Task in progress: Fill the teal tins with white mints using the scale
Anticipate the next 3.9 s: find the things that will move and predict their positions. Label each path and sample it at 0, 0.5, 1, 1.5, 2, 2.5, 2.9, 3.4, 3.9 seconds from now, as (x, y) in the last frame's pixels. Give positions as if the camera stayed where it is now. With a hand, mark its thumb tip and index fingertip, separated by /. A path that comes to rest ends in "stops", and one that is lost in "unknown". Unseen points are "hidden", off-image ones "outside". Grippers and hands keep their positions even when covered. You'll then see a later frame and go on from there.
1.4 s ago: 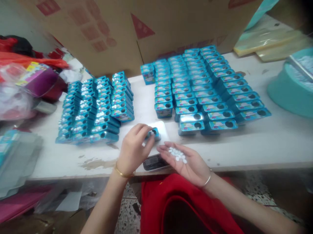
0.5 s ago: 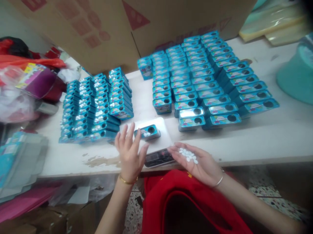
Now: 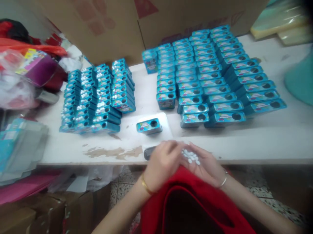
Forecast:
teal mint tin: (149, 126) (149, 126) (149, 126) (149, 126) (149, 126) (149, 126) (149, 126) (149, 126) (149, 63)
handful of white mints: (192, 157) (197, 163) (190, 157) (199, 163) (196, 161) (199, 158) stops
left hand: (177, 153)/(182, 144) (189, 162)/(192, 163) (155, 130)/(156, 126) (191, 161)/(192, 162) (170, 147)/(173, 145) (137, 131)/(138, 126) (132, 132)/(132, 128) (145, 135)/(142, 120) (131, 130)/(129, 120)
right hand: (187, 145)/(180, 144) (189, 153)/(187, 150) (186, 147)/(176, 144) (192, 151)/(183, 146) (189, 150)/(180, 146) (194, 147)/(185, 144) (196, 147)/(194, 150) (195, 147)/(193, 150) (196, 149)/(191, 149)

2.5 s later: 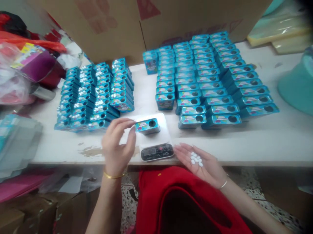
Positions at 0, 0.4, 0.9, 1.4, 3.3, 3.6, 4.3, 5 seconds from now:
teal mint tin: (148, 126) (148, 126) (148, 126) (151, 64) stops
teal mint tin: (121, 104) (121, 104) (121, 104) (121, 104) hidden (114, 102) (153, 128) (146, 129)
left hand: (135, 130)/(137, 125) (131, 131)/(131, 127) (144, 134)/(141, 120) (130, 129)/(127, 119) (146, 65)/(146, 57) (121, 101)/(120, 98) (153, 131)/(149, 131) (193, 169)/(193, 166)
right hand: (191, 148)/(182, 144) (193, 149)/(192, 151) (192, 148)/(190, 151) (194, 150)/(189, 150) unknown

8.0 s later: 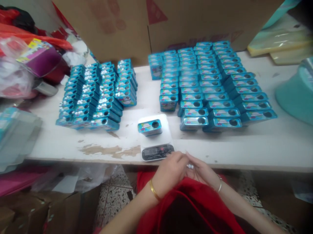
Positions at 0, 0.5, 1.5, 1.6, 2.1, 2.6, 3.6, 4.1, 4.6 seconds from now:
teal mint tin: (150, 127) (152, 126) (155, 72) stops
teal mint tin: (125, 98) (125, 98) (126, 95) (122, 97) (157, 124) (151, 125) stops
handful of white mints: (190, 166) (193, 157) (199, 156) (199, 156) (198, 161) (195, 164) (177, 131) (165, 111) (178, 130)
left hand: (187, 166)/(189, 167) (156, 132)/(154, 118) (132, 94)/(129, 89) (128, 99)/(127, 95) (156, 124)/(153, 123) (125, 124)/(122, 122) (130, 135)/(129, 131) (141, 137)/(140, 126) (149, 130)/(150, 118)
right hand: (183, 154)/(176, 154) (188, 147)/(179, 148) unknown

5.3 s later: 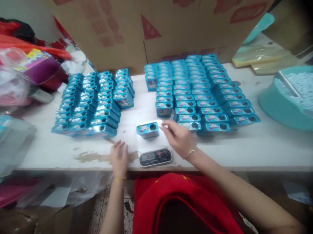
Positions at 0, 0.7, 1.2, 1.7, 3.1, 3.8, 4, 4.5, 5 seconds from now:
teal mint tin: (148, 130) (148, 130) (148, 130) (148, 130) (148, 130) (134, 99) (149, 84) stops
teal mint tin: (123, 99) (123, 99) (123, 99) (123, 99) (123, 99) (122, 99) (122, 98) (121, 97) (153, 131)
handful of white mints: (160, 125) hidden hidden (194, 99) (151, 129) (169, 142) (177, 147) (191, 157) (191, 160)
left hand: (126, 146)/(126, 143) (127, 150)/(125, 146) (129, 149)/(128, 147) (130, 149)/(129, 148) (128, 150)/(128, 149) (134, 104)/(134, 97) (146, 89)/(147, 82) (125, 101)/(124, 100) (154, 132)/(151, 132)

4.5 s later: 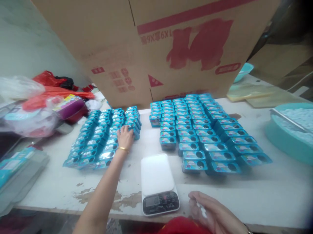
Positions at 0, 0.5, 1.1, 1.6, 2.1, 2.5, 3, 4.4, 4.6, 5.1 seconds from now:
teal mint tin: (130, 131) (159, 169) (154, 169) (154, 169) (154, 169) (154, 169) (154, 169) (162, 178) (160, 180) (153, 165)
handful of white mints: (202, 209) (202, 214) (203, 220) (175, 194) (152, 171) hidden hidden (179, 193) (179, 194) (190, 201)
left hand: (133, 135)/(133, 134) (159, 172)/(156, 171) (130, 190)/(129, 186) (132, 193)/(131, 189) (132, 193)/(131, 190) (132, 192)/(128, 185) (146, 182)/(144, 172) (153, 192)/(164, 183) (154, 195)/(163, 189) (153, 177)/(149, 166)
right hand: (194, 195)/(193, 197) (194, 214)/(192, 213) (193, 225)/(194, 222) (157, 170)/(156, 169) (153, 170)/(154, 172) (190, 199)/(190, 196) (196, 201)/(195, 201) (178, 182)/(172, 184) (179, 183)/(173, 185) (186, 190)/(181, 185)

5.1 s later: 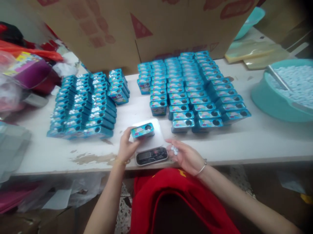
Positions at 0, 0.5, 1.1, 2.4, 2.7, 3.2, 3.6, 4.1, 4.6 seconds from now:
teal mint tin: (143, 131) (144, 88) stops
teal mint tin: (118, 96) (118, 96) (118, 96) (118, 96) (116, 94) (148, 130) (142, 132) stops
handful of white mints: (175, 150) (181, 153) (179, 156) hidden hidden (180, 163) (177, 162) (174, 160) hidden
left hand: (142, 138)/(138, 129) (111, 140)/(112, 131) (121, 140)/(121, 132) (134, 89)/(132, 82) (119, 96)/(120, 95) (147, 132)/(145, 132) (119, 130)/(117, 130) (123, 143)/(121, 138) (128, 137)/(126, 132)
right hand: (172, 143)/(168, 140) (179, 147)/(176, 145) (173, 145)/(172, 149) (175, 145)/(172, 150) (173, 145)/(172, 151) (176, 156)/(172, 154) (181, 160)/(177, 158) (171, 154)/(168, 155) (146, 130)/(143, 129)

